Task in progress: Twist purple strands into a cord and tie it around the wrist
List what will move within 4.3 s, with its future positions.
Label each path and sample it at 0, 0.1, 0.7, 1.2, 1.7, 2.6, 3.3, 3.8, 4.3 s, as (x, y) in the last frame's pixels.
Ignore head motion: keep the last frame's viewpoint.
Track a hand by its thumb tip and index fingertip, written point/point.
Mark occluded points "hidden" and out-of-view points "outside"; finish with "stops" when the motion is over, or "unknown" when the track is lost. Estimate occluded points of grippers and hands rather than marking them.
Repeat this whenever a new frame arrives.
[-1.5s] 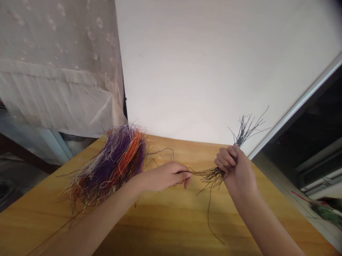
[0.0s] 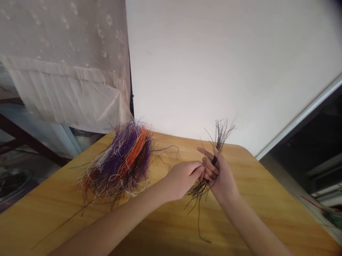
bundle of black strands: (214, 161) (213, 164) (231, 149) (271, 129) (236, 167) (234, 165) (237, 171) stops
left hand: (204, 168)/(201, 181) (202, 170)/(198, 182) (206, 193)/(204, 202) (202, 203)/(199, 208) (198, 202)/(196, 205) (207, 229)/(202, 222) (135, 157)/(139, 148) (131, 157)/(134, 146) (125, 157)/(134, 148)
right hand: (213, 147)/(201, 151) (209, 147)/(209, 160) (222, 136)/(218, 138) (259, 132)/(265, 130) (232, 158)/(236, 155) (227, 158)/(231, 154) (164, 146)/(165, 145) (135, 142)/(137, 142) (140, 140)/(140, 141)

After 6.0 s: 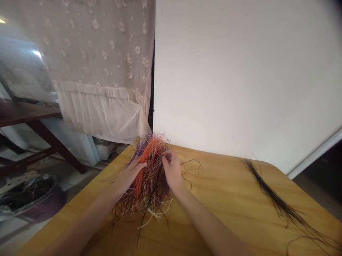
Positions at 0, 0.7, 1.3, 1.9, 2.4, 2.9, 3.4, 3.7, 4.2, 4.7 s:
bundle of orange strands: (145, 159) (159, 170) (171, 156) (169, 137) (209, 130) (288, 205) (279, 178) (252, 175) (239, 176) (244, 166)
left hand: (145, 161)/(149, 157) (153, 164)/(157, 158) (151, 173)/(159, 165) (152, 174)/(157, 163) (149, 165)/(154, 159) (206, 140)/(210, 149) (216, 145)/(226, 147) (221, 151)/(222, 146) (180, 125)/(188, 129) (245, 169)/(234, 158)
right hand: (161, 153)/(162, 151) (157, 152)/(156, 153) (163, 144)/(159, 147) (163, 116)/(163, 123) (198, 108)/(202, 112) (244, 165)/(244, 179) (248, 154)/(245, 163) (225, 162)/(220, 166) (218, 166)/(221, 181) unknown

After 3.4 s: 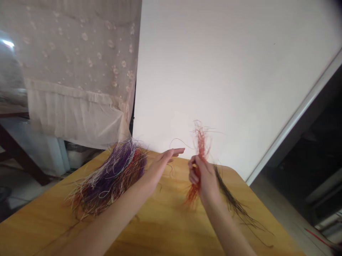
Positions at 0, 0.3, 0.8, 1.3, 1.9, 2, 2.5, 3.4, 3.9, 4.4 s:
bundle of black strands: (230, 197) (230, 197) (230, 197) (230, 197) (230, 197) (230, 197) (230, 197) (230, 197) (230, 197) (226, 187)
bundle of orange strands: (198, 168) (186, 169) (181, 171) (185, 164) (172, 159) (172, 158) (171, 161) (159, 160) (151, 156) (151, 158)
short dark loose strand: hidden hidden hidden hidden (200, 158) (202, 158) (195, 174) (184, 201) (193, 191) (201, 181)
left hand: (173, 148)/(183, 150) (180, 154)/(184, 150) (149, 131)/(158, 135) (193, 167)/(191, 160) (180, 149)/(180, 153) (181, 149)/(181, 153) (176, 147)/(177, 153) (163, 140)/(163, 144) (154, 136)/(154, 139) (158, 136)/(157, 141)
right hand: (195, 155)/(194, 162) (181, 162)/(179, 167) (175, 166)/(178, 179) unknown

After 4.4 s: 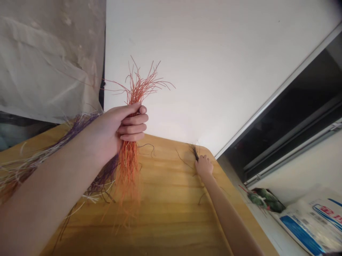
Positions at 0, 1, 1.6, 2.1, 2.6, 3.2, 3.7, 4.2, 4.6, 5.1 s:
bundle of black strands: (201, 164) (215, 172) stops
bundle of orange strands: (130, 135) (129, 136) (140, 140) (143, 141) (143, 146) (134, 137) (143, 144) (180, 163) (174, 170) (176, 168)
short dark loose strand: (182, 158) (182, 158) (182, 158) (182, 158) (182, 158) (182, 158) (187, 156) (190, 155) (192, 155) (199, 154)
left hand: (141, 108)/(140, 113) (140, 110)/(140, 116) (147, 120)/(146, 124) (148, 121)/(149, 126) (153, 120)/(152, 124) (147, 113)/(145, 119) (151, 123)/(150, 129) (184, 142)/(184, 145) (175, 147)/(172, 146) (180, 160)/(178, 153)
right hand: (196, 162)/(199, 158) (210, 198)/(200, 189) unknown

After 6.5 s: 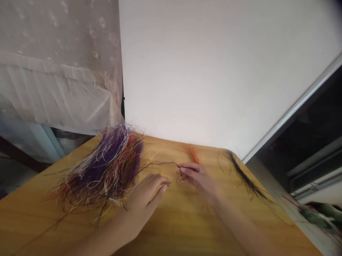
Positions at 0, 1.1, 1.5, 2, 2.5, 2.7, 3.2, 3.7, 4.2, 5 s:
twisted purple cord: (152, 164) (196, 186) (201, 202) (152, 194) (164, 242) (174, 246) (203, 234) (190, 234) (154, 252) (194, 233)
left hand: (164, 185)/(171, 187) (169, 212)/(168, 229) (176, 227)/(174, 238) (171, 226)/(167, 234) (164, 232)/(162, 238) (167, 226)/(163, 233) (172, 214)/(168, 221) (176, 222)/(171, 228) (171, 218)/(169, 229) (172, 241)/(174, 242)
right hand: (180, 166)/(178, 165) (177, 211)/(177, 212) (173, 215)/(175, 215) (173, 215)/(172, 212) (170, 222)/(170, 221) (172, 218)/(173, 219) (172, 219)/(172, 216) (173, 218)/(174, 216) (172, 217)/(171, 211) (172, 211)/(176, 218)

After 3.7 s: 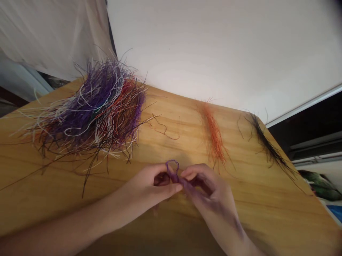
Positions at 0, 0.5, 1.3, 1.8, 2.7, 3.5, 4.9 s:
twisted purple cord: (206, 203) (157, 214) (211, 203) (186, 215) (166, 205) (152, 206) (145, 204)
left hand: (185, 184)/(178, 188) (179, 179)/(175, 188) (179, 203)/(180, 200) (177, 181)/(174, 192) (179, 179)/(170, 193) (183, 172)/(173, 189) (183, 182)/(173, 190)
right hand: (181, 179)/(182, 178) (180, 178)/(178, 172) (181, 173)/(185, 180) (182, 175)/(183, 177) (179, 182)/(183, 184) (181, 191)/(175, 197) (182, 183)/(182, 192)

